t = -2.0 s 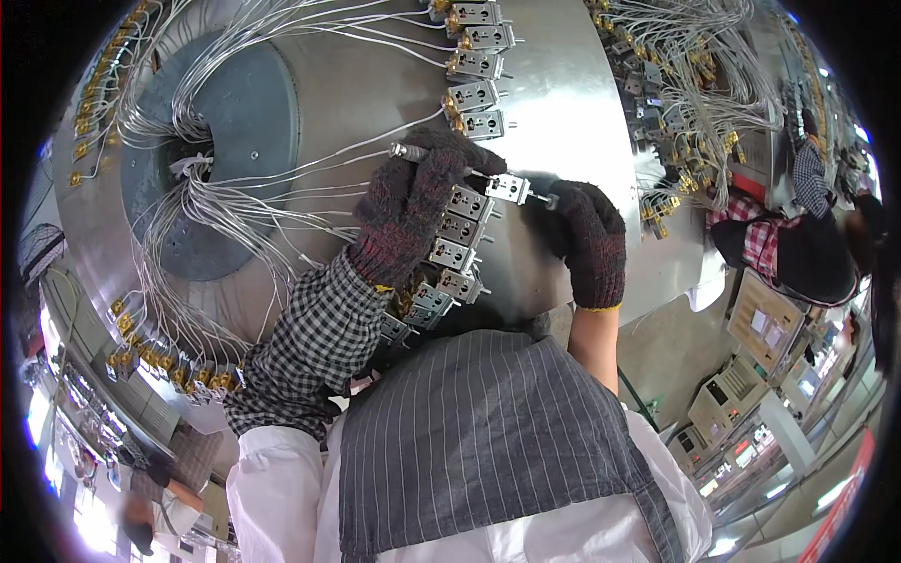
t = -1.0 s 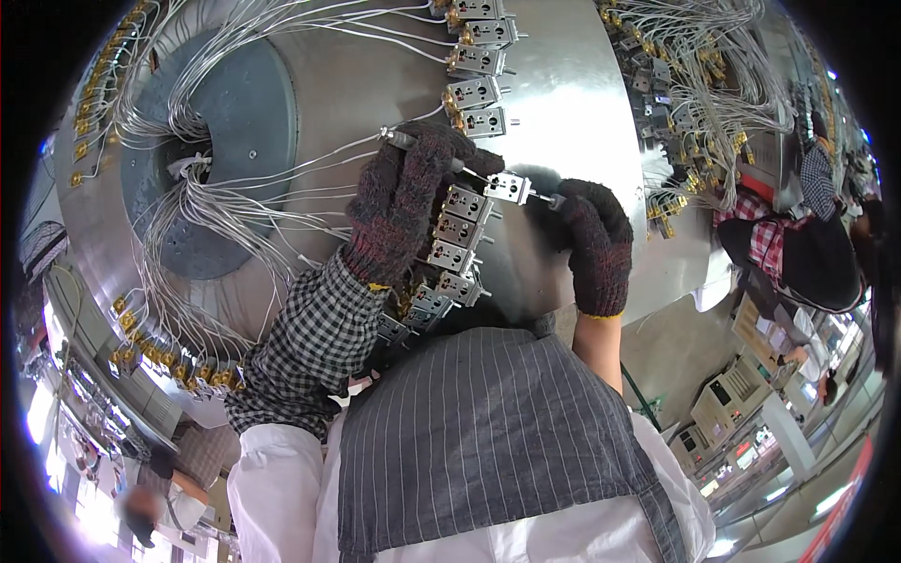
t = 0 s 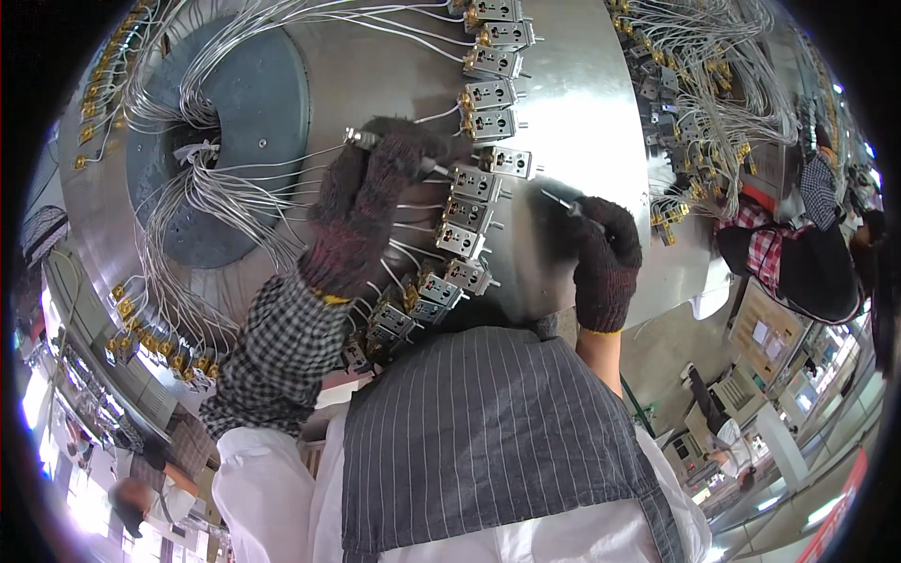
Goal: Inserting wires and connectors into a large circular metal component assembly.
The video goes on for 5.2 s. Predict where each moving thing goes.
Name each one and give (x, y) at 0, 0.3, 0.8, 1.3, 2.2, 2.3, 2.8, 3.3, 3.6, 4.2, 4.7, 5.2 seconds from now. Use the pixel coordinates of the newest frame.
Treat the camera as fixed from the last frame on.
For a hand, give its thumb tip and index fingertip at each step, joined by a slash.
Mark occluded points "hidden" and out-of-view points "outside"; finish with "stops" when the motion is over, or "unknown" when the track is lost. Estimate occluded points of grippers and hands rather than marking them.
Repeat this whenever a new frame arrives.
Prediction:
metal screwdriver with capped end: (397, 152) (417, 170) (406, 172) (420, 179) (400, 170) (399, 168) (400, 165) (395, 163) (399, 162) (385, 193) (410, 203) (409, 209)
slim metal screwdriver: (574, 210) (548, 236) (531, 230) (535, 231) (514, 222) (515, 221) (518, 225) (518, 223) (521, 221) (528, 233) (522, 247) (520, 251)
small metal thermostat with wire: (476, 184) (485, 208) (478, 208) (489, 213) (478, 214) (478, 213) (479, 213) (473, 213) (476, 214) (472, 192) stops
small metal thermostat with wire: (467, 214) (467, 214) (467, 214) (467, 214) (467, 214) (467, 214) (467, 214) (467, 214) (467, 214) (467, 214) (474, 244) (475, 248)
left hand: (401, 143)/(439, 146) (422, 156)/(456, 166) (398, 160)/(425, 159) (405, 162)/(460, 172) (391, 151)/(423, 161) (387, 148)/(420, 159) (389, 148)/(423, 157) (379, 145)/(415, 151) (382, 143)/(420, 150) (361, 175)/(397, 175) (406, 182)/(445, 198) (403, 192)/(443, 202)
right hand: (579, 230)/(586, 210) (556, 253)/(562, 233) (536, 241)/(539, 220) (541, 242)/(544, 222) (535, 223)/(519, 215) (532, 226)/(520, 212) (522, 241)/(523, 217) (524, 236)/(528, 219) (529, 235)/(533, 217) (536, 250)/(540, 224) (530, 261)/(532, 238) (526, 265)/(523, 243)

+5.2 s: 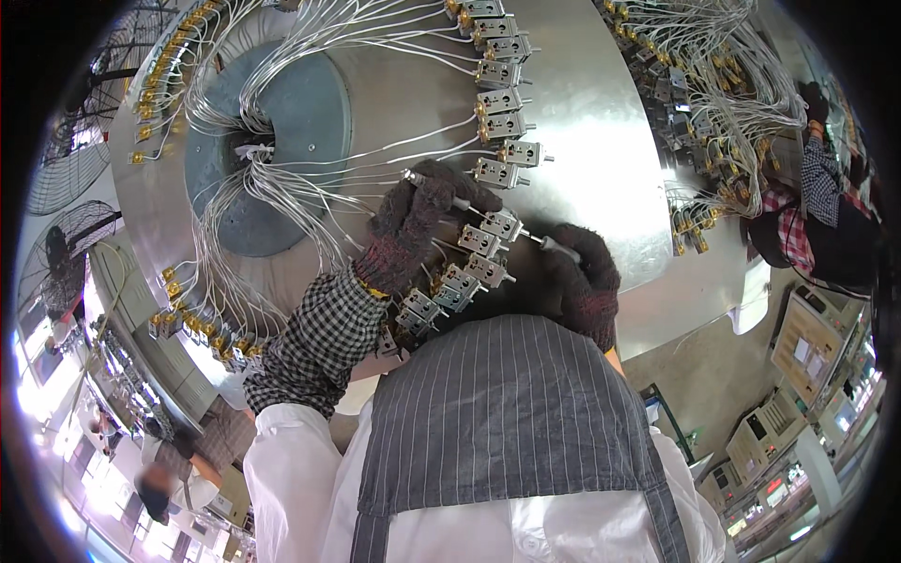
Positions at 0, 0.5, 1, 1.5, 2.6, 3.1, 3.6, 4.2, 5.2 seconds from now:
metal screwdriver with capped end: (443, 194) (445, 192) (445, 196) (444, 194) (442, 187) (439, 184) (422, 191) (429, 211) (435, 222)
slim metal screwdriver: (550, 245) (550, 244) (548, 246) (552, 245) (552, 245) (550, 242) (558, 242) (538, 260) (540, 263)
small metal thermostat with wire: (501, 225) (503, 225) (503, 226) (503, 224) (501, 223) (497, 221) (490, 206) stops
left hand: (437, 177)/(474, 191) (440, 177)/(479, 192) (433, 181)/(475, 192) (442, 185)/(475, 189) (429, 171)/(457, 181) (426, 169)/(456, 180) (398, 182)/(438, 180) (426, 202)/(456, 205) (440, 216)/(473, 225)
right hand: (556, 257)/(553, 238) (551, 260)/(552, 238) (550, 268)/(548, 247) (556, 260)/(557, 242) (561, 255)/(560, 239) (557, 253)/(558, 237) (563, 256)/(569, 235) (544, 272)/(544, 252) (549, 269)/(547, 251)

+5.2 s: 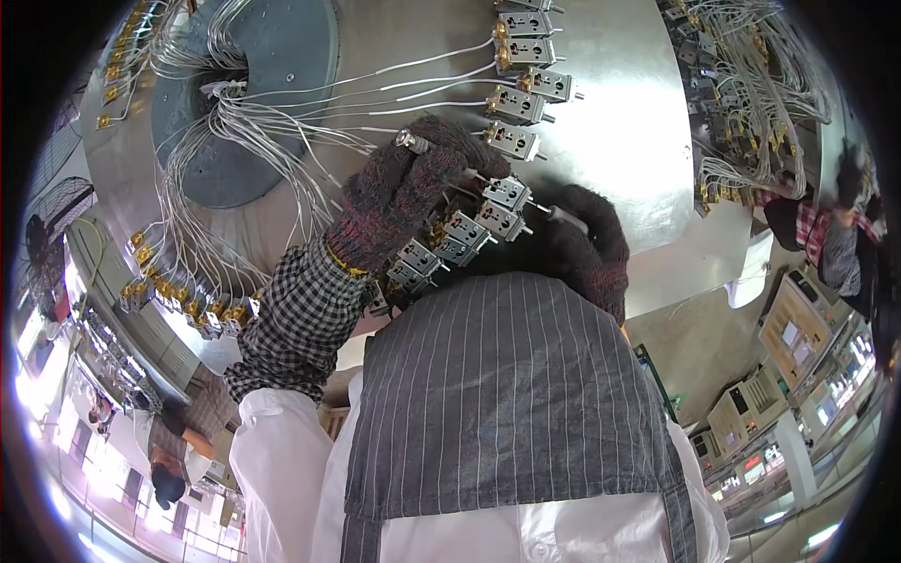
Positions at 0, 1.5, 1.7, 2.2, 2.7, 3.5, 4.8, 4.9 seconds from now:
metal screwdriver with capped end: (443, 159) hidden hidden hidden outside outside stops
slim metal screwdriver: (556, 214) (527, 170) (517, 128) outside hidden outside outside outside
fanned bundle of wired thermostats: (227, 90) (258, 48) (225, 79) stops
left hand: (451, 152)/(489, 166) (184, 199)/(179, 198) (206, 194)/(208, 199) (257, 186)/(259, 192) outside outside outside outside
right hand: (566, 221)/(563, 202) (496, 184)/(499, 156) (500, 138)/(513, 110) outside unknown

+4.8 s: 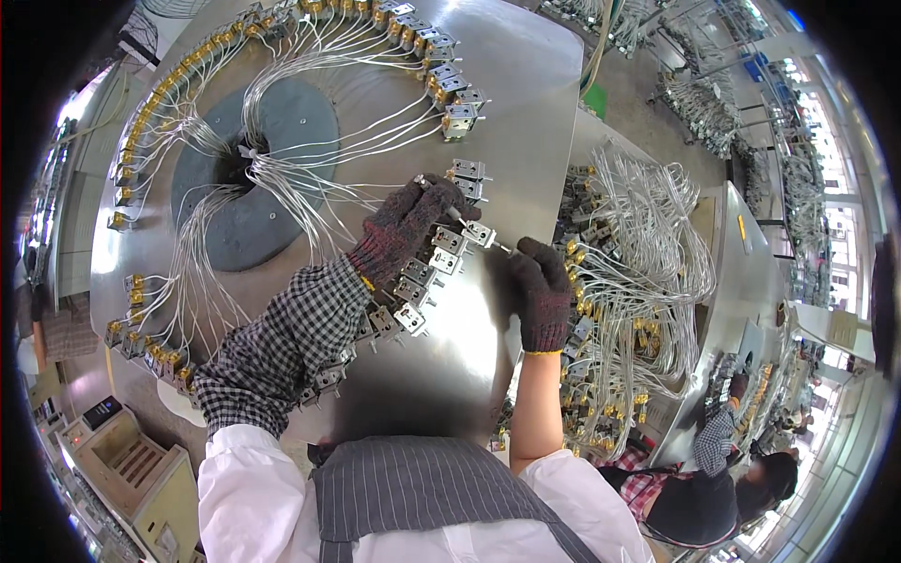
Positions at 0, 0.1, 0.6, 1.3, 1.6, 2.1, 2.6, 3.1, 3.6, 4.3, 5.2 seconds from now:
metal screwdriver with capped end: (443, 204) (444, 205) (443, 205) (442, 207) (440, 203) (444, 207) (440, 203) (441, 204) (443, 207) (438, 203) (423, 219)
left hand: (442, 187)/(458, 199) (444, 190)/(458, 200) (441, 190)/(458, 202) (442, 187)/(459, 207) (438, 185)/(455, 203) (444, 187)/(463, 203) (439, 181)/(456, 202) (441, 185)/(459, 200) (446, 187)/(462, 207) (432, 180)/(453, 201) (420, 203)/(441, 216)

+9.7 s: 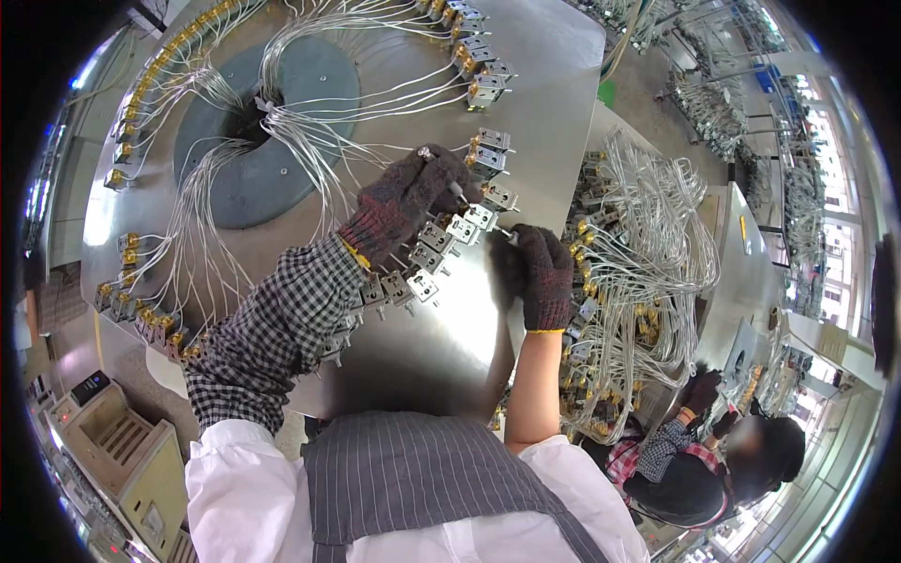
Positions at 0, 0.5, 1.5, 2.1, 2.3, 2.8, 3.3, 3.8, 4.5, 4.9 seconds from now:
metal screwdriver with capped end: (448, 179) (443, 177) (438, 197) (438, 197) (440, 197) (439, 201) (443, 206) (437, 202) (443, 210) (447, 213)
slim metal screwdriver: (514, 238) (518, 240) (505, 250) (505, 261) (510, 260) (508, 264) stops
small metal thermostat with wire: (462, 229) (462, 229) (467, 236) (469, 235) (472, 237) (476, 242) (477, 242) (472, 242) (478, 245) (479, 247)
left hand: (448, 164)/(464, 172) (435, 175)/(449, 166) (436, 174)/(454, 198) (434, 177)/(453, 194) (439, 178)/(455, 196) (438, 181)/(456, 201) (441, 194)/(455, 201) (437, 185)/(455, 201) (445, 199)/(461, 209) (452, 203)/(464, 217)
right hand: (528, 235)/(518, 233) (518, 248)/(522, 230) (500, 259)/(515, 245) (511, 272)/(517, 257) (513, 270)/(521, 255) (515, 272)/(515, 261) (518, 271)/(522, 261) stops

